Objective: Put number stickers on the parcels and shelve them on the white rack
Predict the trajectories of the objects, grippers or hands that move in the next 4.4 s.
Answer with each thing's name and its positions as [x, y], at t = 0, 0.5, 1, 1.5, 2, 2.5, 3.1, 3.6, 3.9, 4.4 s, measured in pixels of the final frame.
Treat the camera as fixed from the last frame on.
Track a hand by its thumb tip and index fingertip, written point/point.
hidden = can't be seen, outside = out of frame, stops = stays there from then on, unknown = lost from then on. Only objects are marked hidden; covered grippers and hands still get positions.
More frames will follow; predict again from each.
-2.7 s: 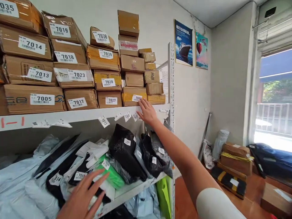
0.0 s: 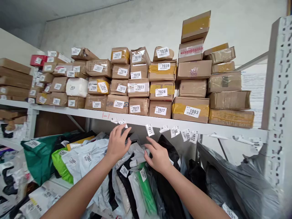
left hand: [128, 137]/[131, 128] [160, 144]/[167, 136] [164, 147]/[169, 138] [174, 146]/[179, 141] [186, 148]/[194, 141] [192, 148]/[198, 142] [196, 164]/[203, 157] [202, 168]/[211, 163] [170, 121]/[171, 114] [158, 101]/[159, 89]
right hand: [147, 152]/[145, 146] [165, 147]/[168, 135] [171, 150]/[172, 140] [185, 149]/[184, 142] [199, 144]/[203, 141] [227, 143]/[227, 138] [225, 150]/[225, 145] [228, 155]/[227, 151] [215, 128]/[214, 123] [179, 91]/[179, 81]

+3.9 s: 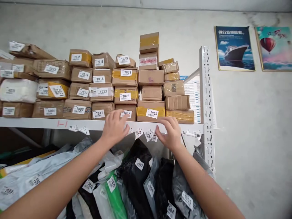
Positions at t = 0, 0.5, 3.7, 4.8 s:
small cardboard parcel with yellow tape, numbered 7028: [126, 96] [126, 95] outside hidden
left hand: [127, 123]/[129, 116] [117, 105]/[118, 94] unknown
right hand: [159, 126]/[157, 122] [135, 96]/[134, 87] outside unknown

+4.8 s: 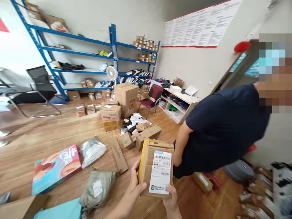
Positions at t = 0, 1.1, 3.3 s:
small cardboard parcel with yellow tape, numbered 7028: [156, 168] [113, 103] hidden
left hand: [144, 181]/[141, 161] [110, 103]/[104, 105] unknown
right hand: [167, 184]/[163, 172] [120, 103]/[116, 102] outside

